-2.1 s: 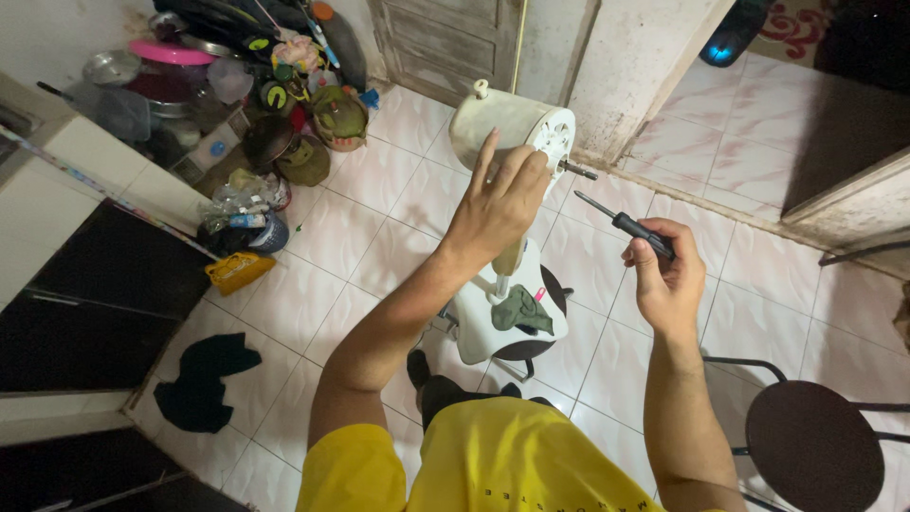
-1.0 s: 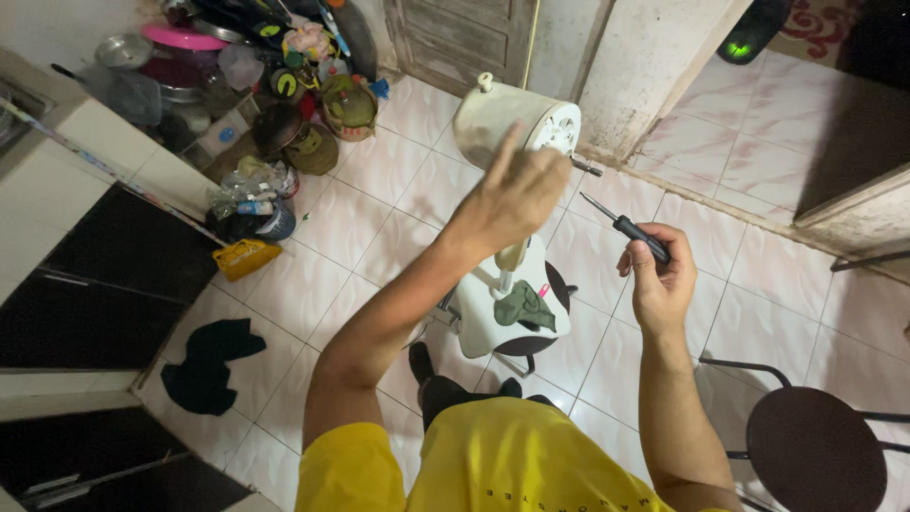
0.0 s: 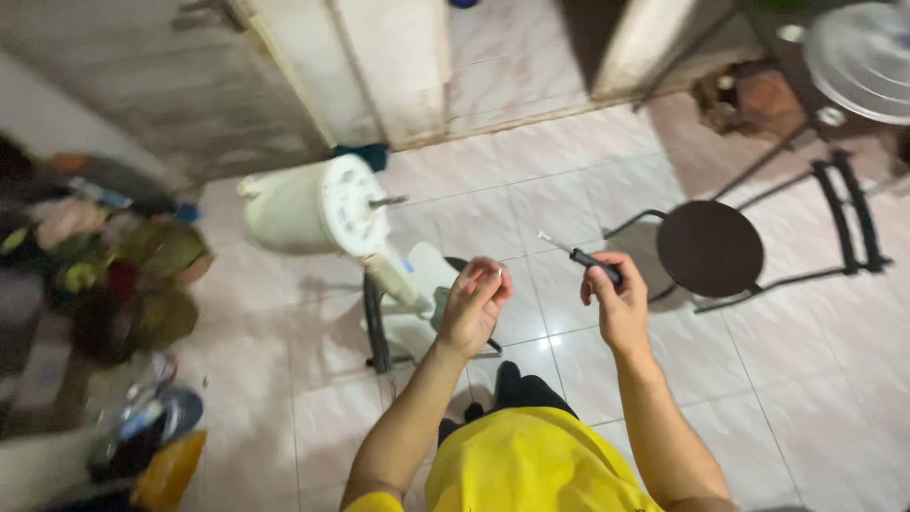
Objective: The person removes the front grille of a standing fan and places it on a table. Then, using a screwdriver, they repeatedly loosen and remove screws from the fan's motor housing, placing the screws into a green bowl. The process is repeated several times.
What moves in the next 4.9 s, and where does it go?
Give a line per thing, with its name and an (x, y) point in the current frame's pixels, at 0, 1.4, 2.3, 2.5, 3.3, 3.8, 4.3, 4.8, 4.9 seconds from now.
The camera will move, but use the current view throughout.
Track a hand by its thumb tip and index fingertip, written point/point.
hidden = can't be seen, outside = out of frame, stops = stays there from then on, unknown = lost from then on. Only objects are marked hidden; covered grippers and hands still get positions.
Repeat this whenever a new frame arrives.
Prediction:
black-handled screwdriver: (582, 257) outside outside outside outside (584, 110) (458, 150) (393, 131) (391, 129)
small metal screw: (499, 272) (776, 41) hidden hidden hidden hidden hidden hidden hidden
left hand: (494, 278)/(496, 271) (771, 38)/(775, 45) (820, 13)/(823, 4) outside (668, 42)/(665, 38) (538, 175)/(533, 167) (409, 236)/(392, 226) (376, 151)/(296, 98) (369, 145)/(296, 90)
right hand: (593, 268)/(592, 261) outside outside outside (807, 7)/(787, 17) (601, 117)/(589, 124) (475, 151)/(471, 167) (412, 134)/(410, 137) (407, 131)/(404, 136)

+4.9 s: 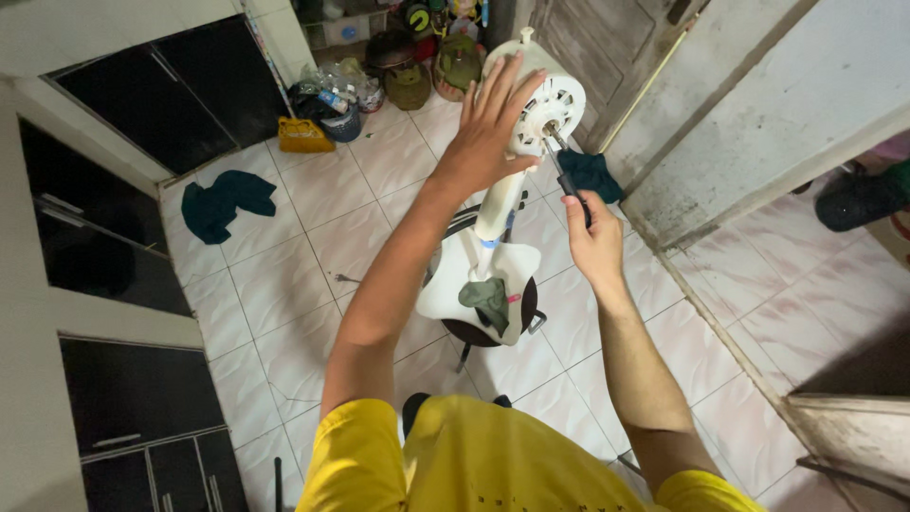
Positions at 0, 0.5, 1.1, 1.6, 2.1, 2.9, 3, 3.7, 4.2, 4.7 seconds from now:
black-handled screwdriver: (566, 182) (563, 154) (547, 120) (542, 118) (544, 115) (531, 94) (527, 94) (536, 113) (544, 105) (546, 108)
left hand: (535, 167)/(541, 74) (497, 105)/(516, 50) (502, 92)/(515, 45) (498, 94)/(510, 46) (497, 89)/(510, 41) (490, 86)/(504, 33) (487, 88)/(500, 35) (501, 98)/(514, 52) stops
right hand: (569, 198)/(567, 198) (570, 170)/(573, 165) (552, 134)/(559, 130) (546, 133)/(556, 130) (548, 126)/(552, 133) (529, 114)/(555, 115) (530, 117)/(553, 115) (535, 129)/(566, 131) (545, 112)/(555, 115) (576, 99)/(553, 146)

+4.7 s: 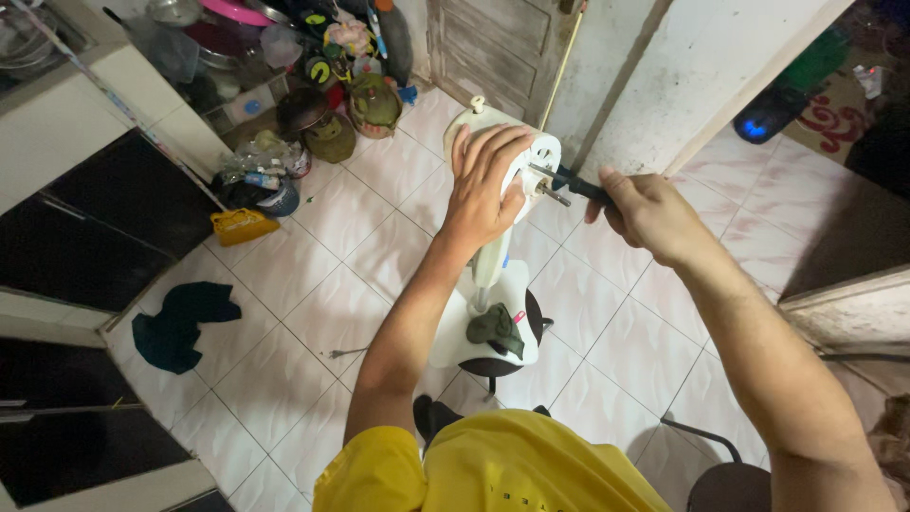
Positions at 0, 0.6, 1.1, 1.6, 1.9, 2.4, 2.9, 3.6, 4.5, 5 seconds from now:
right hand: (605, 168)/(591, 217) (593, 199)/(592, 184) (585, 203)/(593, 191) (586, 213)/(580, 196) (590, 196)/(598, 206) (594, 199)/(598, 215) (588, 216)/(592, 192) (609, 191)/(605, 208) (604, 216)/(588, 206) (603, 187)/(622, 190)

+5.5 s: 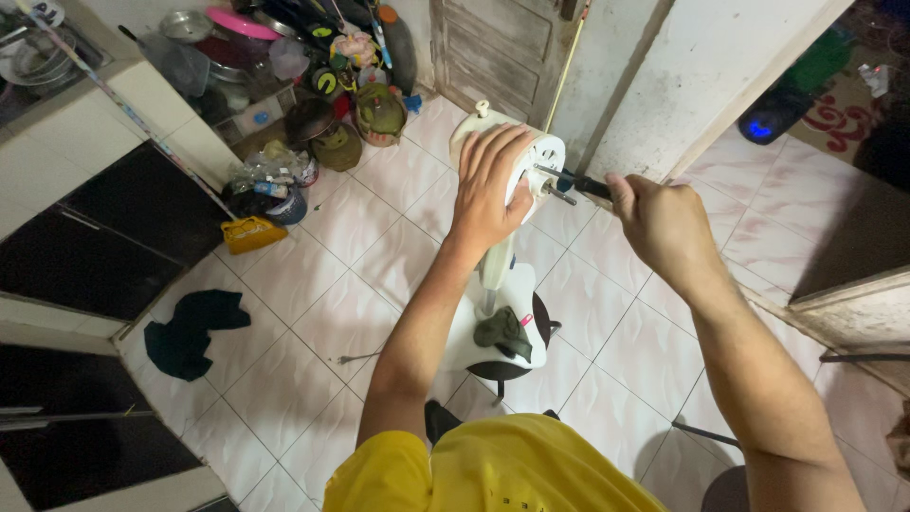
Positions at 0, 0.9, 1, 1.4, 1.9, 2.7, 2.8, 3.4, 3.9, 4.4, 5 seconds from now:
black-handled screwdriver: (583, 183) (571, 182) (580, 181) (574, 183) (581, 181) (575, 177) (569, 181) stops
left hand: (522, 184)/(526, 133) (524, 184)/(523, 132) (520, 182)/(522, 133) (518, 183)/(520, 132) (521, 184)/(522, 133) (515, 181)/(516, 131) (515, 183)/(516, 132) (514, 183)/(519, 132) (519, 178)/(521, 156) (515, 174)/(517, 157) (513, 172)/(513, 154)
right hand: (611, 186)/(620, 198) (586, 212)/(593, 188) (598, 190)/(612, 188) (597, 211)/(597, 196) (606, 172)/(612, 198) (591, 195)/(603, 179) (588, 211)/(584, 187) (592, 201)/(581, 189) (588, 202)/(585, 191) (581, 203)/(577, 194) (570, 197)/(574, 177)

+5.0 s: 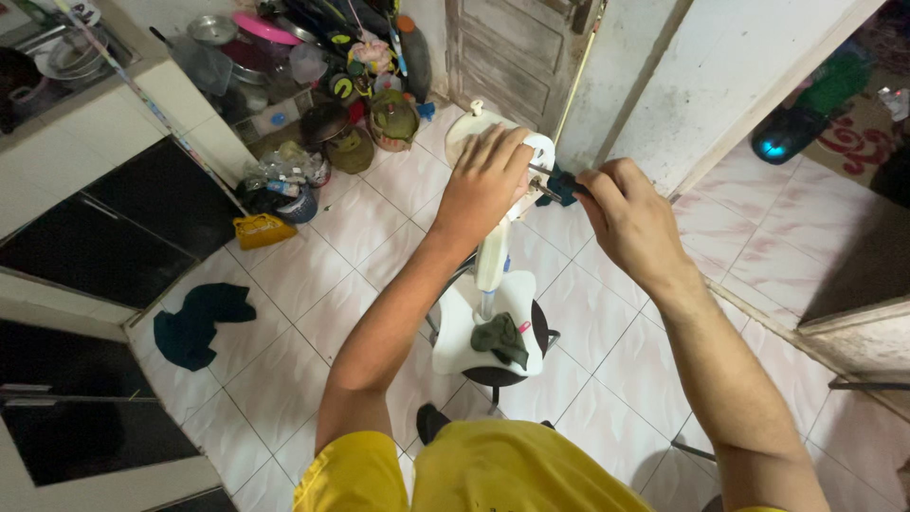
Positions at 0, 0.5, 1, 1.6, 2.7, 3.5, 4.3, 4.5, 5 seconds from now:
black-handled screwdriver: (572, 182) (598, 189) (586, 194) (570, 191) (601, 207) (632, 223) (852, 471) outside outside
small metal screw: hidden hidden hidden hidden hidden (549, 198) (730, 382) (818, 453) outside
left hand: (522, 171)/(523, 152) (519, 171)/(519, 157) (525, 178)/(523, 152) (525, 179)/(526, 160) (515, 176)/(519, 154) (534, 193)/(546, 186) (718, 376)/(724, 373) (808, 452)/(814, 447) outside
right hand: (578, 199)/(583, 179) (605, 201)/(620, 190) (589, 202)/(601, 195) (573, 200)/(590, 199) (606, 218)/(612, 211) (639, 234)/(639, 228) (858, 493)/(845, 482) outside outside

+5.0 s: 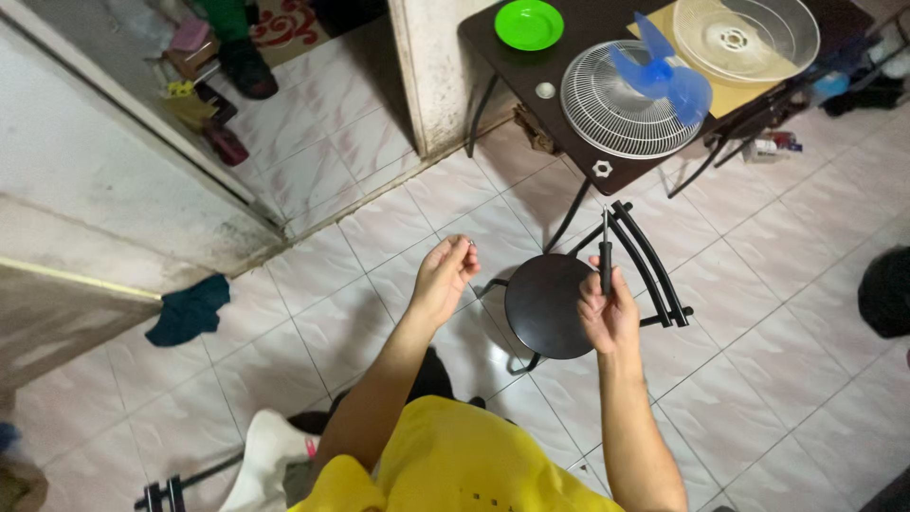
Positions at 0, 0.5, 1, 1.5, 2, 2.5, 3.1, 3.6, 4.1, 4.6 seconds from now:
black-handled screwdriver: (606, 252) (585, 133) (582, 66) (584, 93) (559, 73) (398, 116) (175, 353) outside outside outside
small metal screw: (469, 242) (471, 97) (513, 61) hidden hidden hidden hidden hidden hidden hidden
left hand: (461, 242)/(467, 243) (466, 96)/(470, 99) (516, 59)/(516, 60) (519, 70)/(518, 65) (440, 48)/(442, 43) (286, 143)/(281, 130) outside outside outside outside
right hand: (620, 268)/(595, 261) (593, 150)/(579, 148) (584, 79)/(574, 78) (586, 103)/(577, 101) (560, 85)/(556, 82) (410, 127)/(401, 125) (199, 340)/(193, 357) outside outside outside

